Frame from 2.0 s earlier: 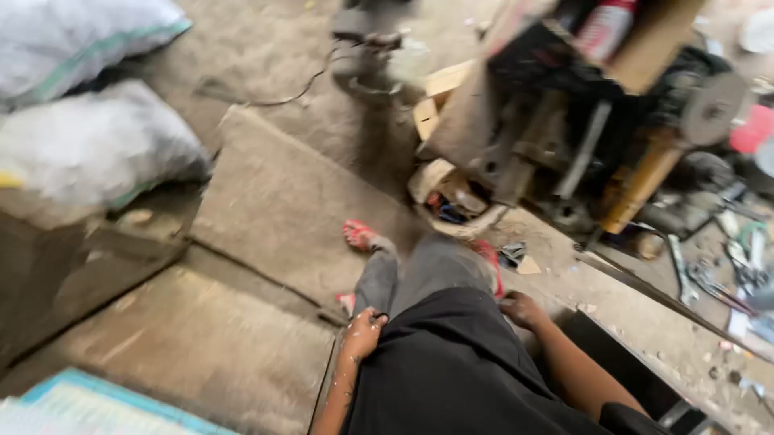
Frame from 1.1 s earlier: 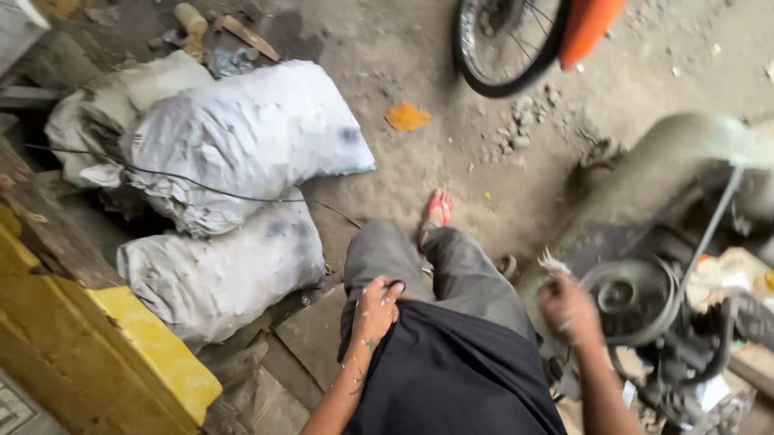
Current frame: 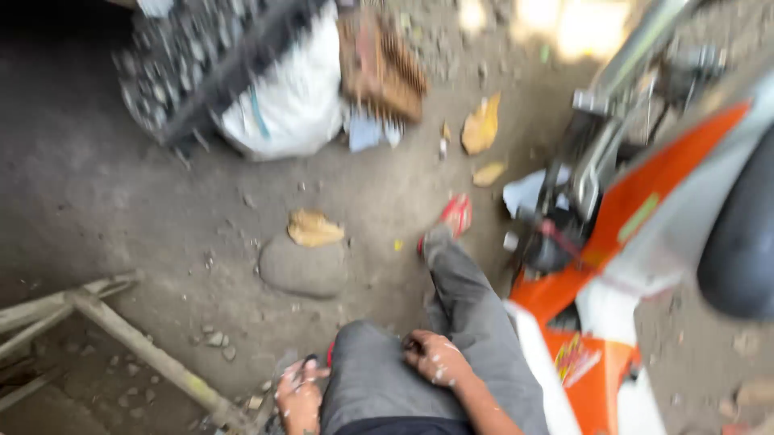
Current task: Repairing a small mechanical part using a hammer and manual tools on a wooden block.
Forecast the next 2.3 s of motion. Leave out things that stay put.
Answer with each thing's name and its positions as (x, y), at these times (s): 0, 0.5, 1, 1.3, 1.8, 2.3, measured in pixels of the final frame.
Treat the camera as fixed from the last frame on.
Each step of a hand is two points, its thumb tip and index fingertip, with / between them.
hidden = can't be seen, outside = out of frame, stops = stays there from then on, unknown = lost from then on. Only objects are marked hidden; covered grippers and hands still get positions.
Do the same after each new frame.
black rubber disc: (310, 360) (406, 181) outside hidden hidden hidden
left hand: (316, 361)/(313, 358) (400, 176)/(400, 184) outside outside outside outside
right hand: (414, 345)/(413, 337) outside outside outside outside outside

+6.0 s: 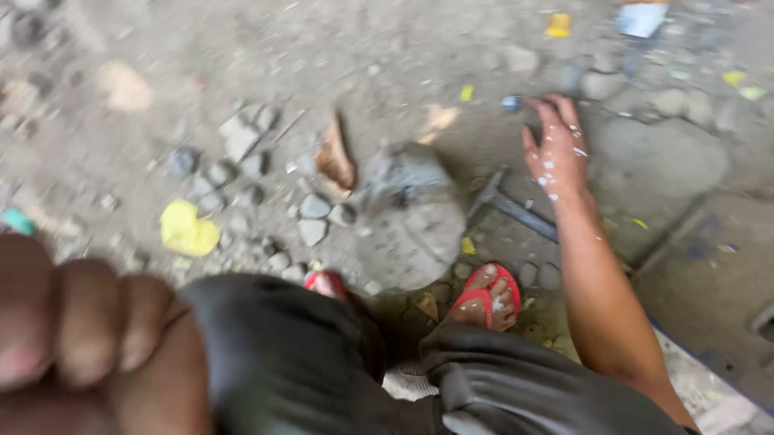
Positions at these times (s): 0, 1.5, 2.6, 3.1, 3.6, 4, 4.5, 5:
black rubber disc: hidden (429, 250) (423, 242) (447, 256) (452, 255) (443, 265) (449, 267) (451, 264)
round silver metal cap: hidden hidden (391, 235) (432, 241) (447, 250) stops
left hand: outside (406, 232)/(400, 215) (376, 267)/(403, 216) (416, 282)/(439, 225) (428, 299)/(462, 235) (423, 292)/(455, 242) (423, 292)/(456, 248) (427, 291)/(455, 251)
right hand: (529, 135)/(529, 101) (513, 221)/(518, 205) (451, 255)/(443, 242) (481, 249)/(485, 242) (484, 250)/(497, 247) (480, 248)/(497, 252) (481, 248)/(494, 239) (482, 246)/(491, 221)

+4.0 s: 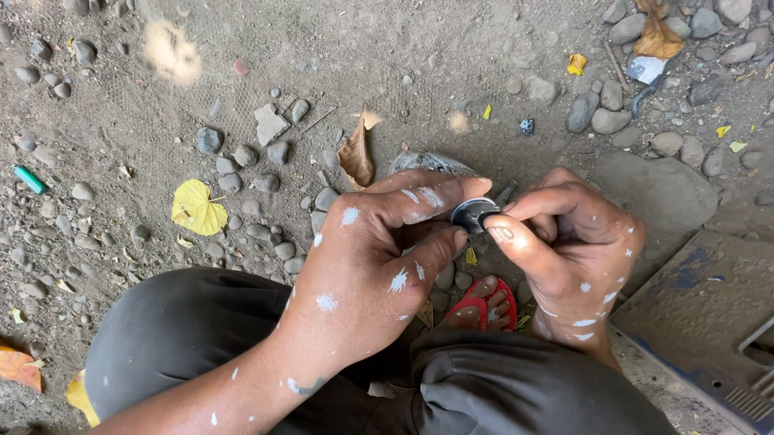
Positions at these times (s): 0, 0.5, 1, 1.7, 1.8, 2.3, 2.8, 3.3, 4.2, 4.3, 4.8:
black rubber disc: (474, 216) (478, 218) (481, 215) (475, 209) (476, 208) (478, 208) (478, 208) (473, 210) (468, 210) (467, 207) (464, 202)
round silver metal cap: (473, 209) (474, 207) (474, 207) (469, 201) (469, 201) (469, 204) (468, 204) (464, 206) (456, 204) (457, 201) (454, 196)
left hand: (449, 245)/(485, 198) (450, 244)/(487, 202) (454, 243)/(485, 205) (444, 241)/(478, 197) (450, 230)/(480, 194) (450, 229)/(483, 188) (453, 231)/(481, 189) (425, 233)/(473, 192) (445, 232)/(471, 187) (450, 225)/(473, 185) (448, 222)/(469, 187)
right hand: (498, 225)/(514, 227) (497, 228)/(513, 215) (499, 224)/(510, 200) (496, 220)/(504, 212) (498, 221)/(501, 214) (468, 238)/(496, 182) (466, 238)/(497, 183) (462, 236)/(494, 190) (458, 237)/(487, 189) stops

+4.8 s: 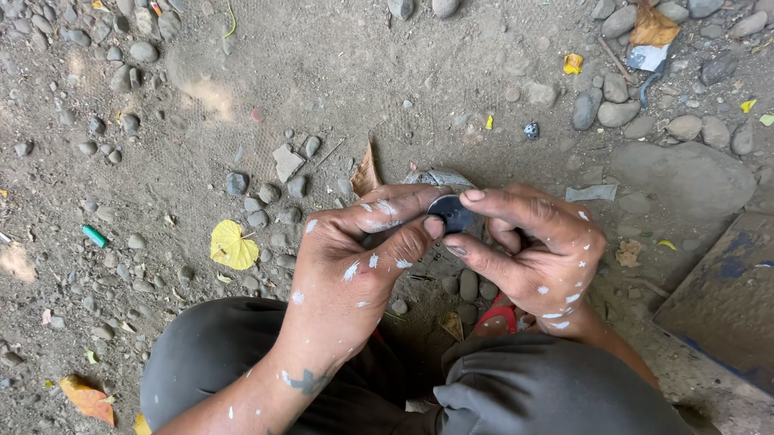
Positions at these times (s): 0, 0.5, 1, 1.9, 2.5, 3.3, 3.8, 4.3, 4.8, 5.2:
black rubber disc: (451, 215) (449, 214) (446, 211) (460, 229) (467, 233) stops
round silver metal cap: (449, 209) (445, 208) (448, 203) (441, 231) (419, 259) stops
metal hammer: hidden hidden (517, 210) (517, 210) (517, 210) (532, 223) stops
left hand: (433, 237)/(449, 202) (435, 236)/(445, 202) (441, 231)/(447, 199) (421, 251)/(441, 204) (427, 245)/(433, 217) (501, 196)/(505, 191) (467, 235)/(479, 223) (456, 228)/(472, 214) stops
right hand: (455, 242)/(474, 200) (463, 244)/(487, 193) (469, 225)/(481, 218) (494, 232)/(482, 215) (534, 213)/(532, 186) (597, 237)/(566, 151) (542, 247)/(557, 219) (539, 246)/(556, 224) stops

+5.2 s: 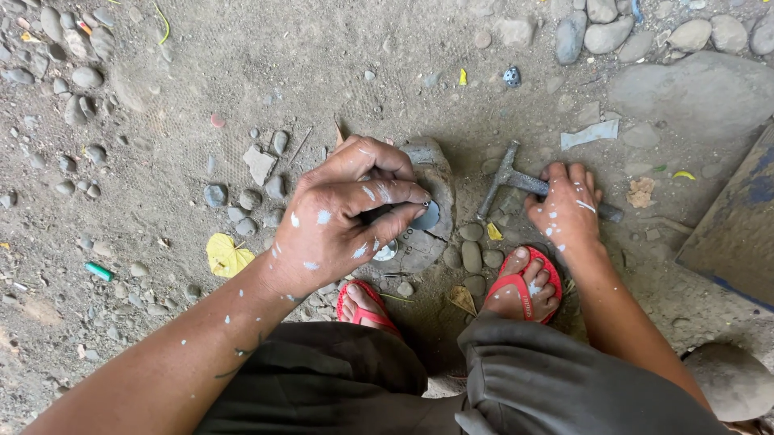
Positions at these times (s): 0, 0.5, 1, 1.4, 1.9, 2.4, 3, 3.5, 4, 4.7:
metal hammer: (527, 182) (528, 183) (602, 203) (598, 212) (553, 250) (539, 230) (565, 245) (568, 245) (574, 296) (564, 179)
left hand: (417, 215)/(424, 200) (423, 220)/(428, 204) (415, 219)/(423, 206) (416, 226)/(410, 214) (415, 227)/(406, 213) (415, 231)/(411, 219) (415, 229)/(411, 220) (410, 225)/(409, 214) (421, 238)/(425, 205) (427, 230)/(427, 221)
right hand: (534, 201)/(549, 178) (531, 201)/(548, 180) (580, 236)/(588, 210) (559, 262)/(581, 214) (537, 261)/(533, 220) (537, 259)/(522, 209) (549, 278)/(530, 219) (545, 276)/(545, 224) (533, 290)/(529, 229) (580, 202)/(578, 149)

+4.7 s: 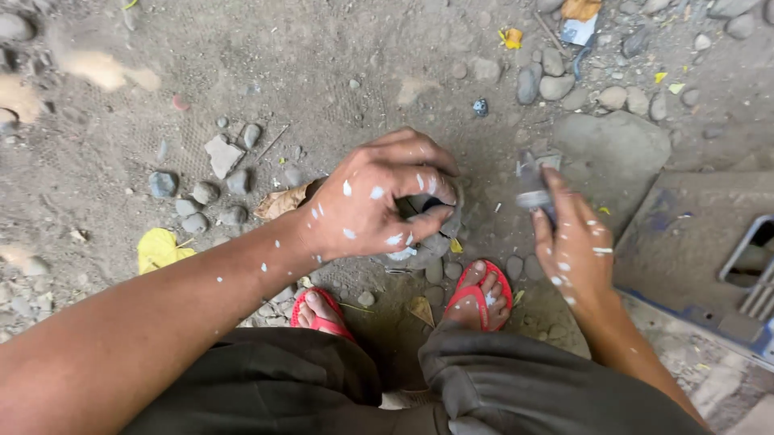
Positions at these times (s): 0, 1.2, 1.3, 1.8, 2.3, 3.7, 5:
black rubber disc: hidden (437, 226) (437, 223) (436, 205) (439, 193) (433, 201) (428, 200)
metal hammer: (535, 193) (510, 161) stops
small thin metal punch: hidden hidden hidden hidden (463, 208) (461, 196) (436, 183)
left hand: (440, 216)/(443, 205) (432, 222)/(458, 180) (426, 219)/(452, 176) (422, 207)/(450, 176) (432, 188)/(421, 176) (423, 196)/(445, 179) (423, 191)/(429, 176)
right hand: (545, 214)/(548, 168) (454, 219)/(453, 208) (456, 220)/(450, 203) (485, 207)/(497, 184) (473, 222)/(479, 206) (468, 208)/(474, 192) (430, 225)/(447, 187)

